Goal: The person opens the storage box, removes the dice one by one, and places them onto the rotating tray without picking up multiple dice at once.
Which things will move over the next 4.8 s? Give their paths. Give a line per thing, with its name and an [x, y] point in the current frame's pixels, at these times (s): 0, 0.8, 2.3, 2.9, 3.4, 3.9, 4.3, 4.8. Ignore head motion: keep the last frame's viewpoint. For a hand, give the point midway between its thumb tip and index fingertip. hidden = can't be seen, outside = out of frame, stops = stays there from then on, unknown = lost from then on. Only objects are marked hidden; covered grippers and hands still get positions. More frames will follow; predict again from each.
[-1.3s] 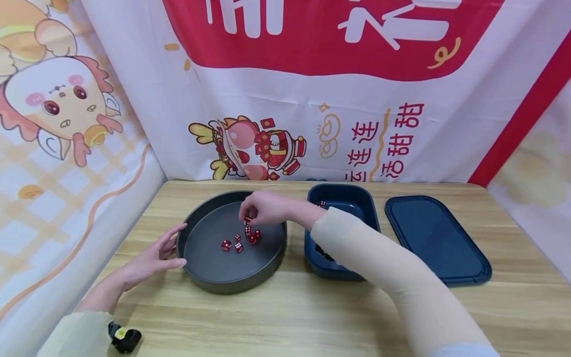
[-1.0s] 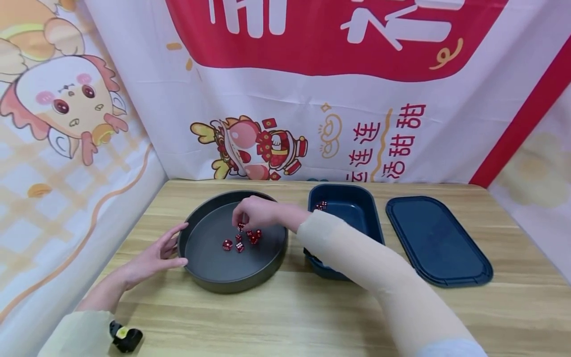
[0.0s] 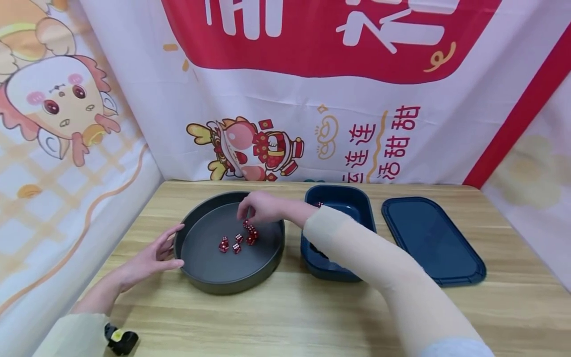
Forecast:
red die with white pips: [314, 208] [314, 208] [314, 208] [321, 217] [322, 213] [314, 205] [299, 207] [271, 213]
right hand: [240, 221] [296, 209] [312, 208] [315, 218] [316, 214] [307, 206] [291, 209] [263, 216]

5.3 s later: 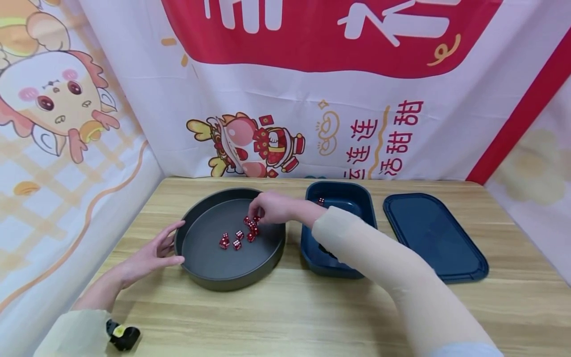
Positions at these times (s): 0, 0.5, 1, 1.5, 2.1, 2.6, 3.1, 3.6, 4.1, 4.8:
red die with white pips: [321, 201] [321, 201] [321, 201] [321, 201] [321, 201] [321, 201] [321, 201] [320, 203] [321, 208] [325, 216]

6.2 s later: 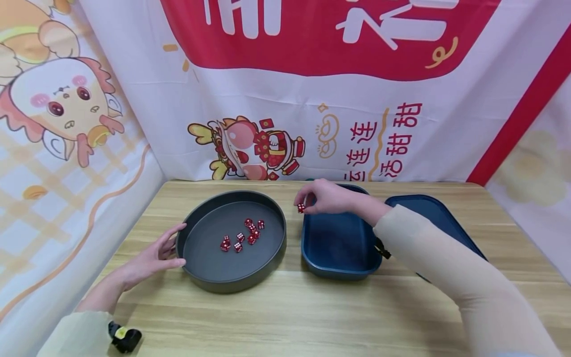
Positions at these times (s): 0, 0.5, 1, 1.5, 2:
red die with white pips: [301, 207] [274, 212] [264, 225] [266, 231] [267, 232]
right hand: [294, 210] [268, 215] [259, 225] [258, 228] [264, 223]

